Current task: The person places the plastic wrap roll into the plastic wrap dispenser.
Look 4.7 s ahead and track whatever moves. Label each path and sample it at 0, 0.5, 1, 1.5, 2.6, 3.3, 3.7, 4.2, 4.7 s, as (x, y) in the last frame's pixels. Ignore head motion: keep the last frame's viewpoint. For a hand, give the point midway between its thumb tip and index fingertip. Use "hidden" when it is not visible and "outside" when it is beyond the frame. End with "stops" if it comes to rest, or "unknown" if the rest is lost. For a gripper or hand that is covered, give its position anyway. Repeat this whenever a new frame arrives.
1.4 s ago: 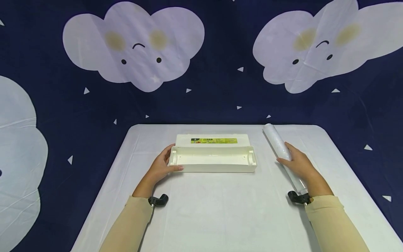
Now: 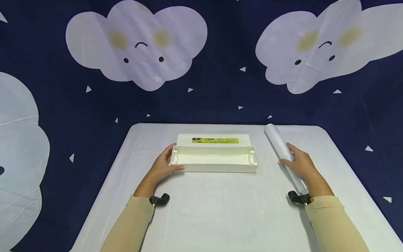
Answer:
roll of clear plastic wrap: (286, 156) (287, 155) (287, 153) (285, 150) (281, 146) (278, 143) (276, 142) (273, 140) (270, 141)
right hand: (285, 151) (287, 150) (287, 147) (285, 144) (279, 141) (275, 138) (273, 136) (270, 136) (267, 136)

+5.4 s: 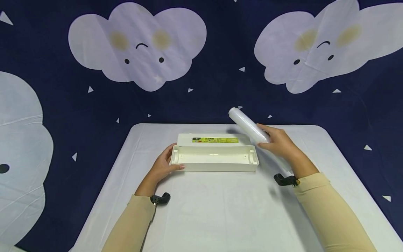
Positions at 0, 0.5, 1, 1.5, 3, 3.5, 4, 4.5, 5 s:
roll of clear plastic wrap: (263, 140) (259, 141) (253, 140) (251, 141) (239, 142) (236, 144) (231, 146) (226, 147) (221, 150)
right hand: (259, 134) (255, 134) (250, 136) (247, 136) (234, 140) (231, 142) (228, 144) (224, 147) (219, 150)

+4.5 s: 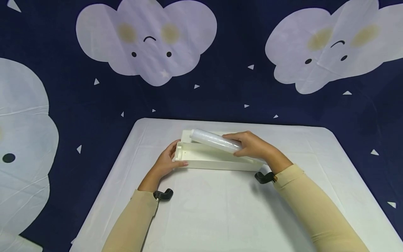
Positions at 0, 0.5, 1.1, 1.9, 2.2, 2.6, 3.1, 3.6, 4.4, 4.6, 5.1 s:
roll of clear plastic wrap: (231, 146) (226, 148) (222, 150) (219, 151) (219, 151) stops
right hand: (229, 146) (224, 148) (221, 150) (219, 152) (219, 153) (220, 154) (219, 154) (217, 155) (217, 156) (217, 154) (232, 140)

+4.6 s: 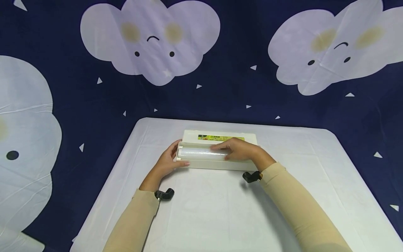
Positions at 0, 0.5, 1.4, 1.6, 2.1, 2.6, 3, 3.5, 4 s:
right hand: (219, 154) (234, 140) (251, 144) (252, 148) (255, 151) (257, 152) stops

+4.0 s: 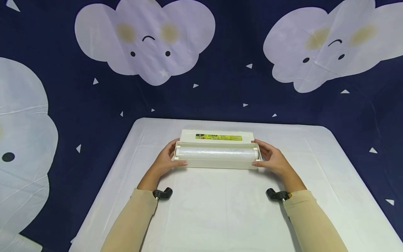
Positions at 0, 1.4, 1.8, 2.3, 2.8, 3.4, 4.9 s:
white dispenser lid with yellow-green label: (218, 137) (218, 137) (218, 137) (218, 136) (218, 136) (216, 135) (211, 127)
left hand: (184, 151) (184, 124) (185, 132) (189, 135) (191, 138) (189, 135) (182, 130)

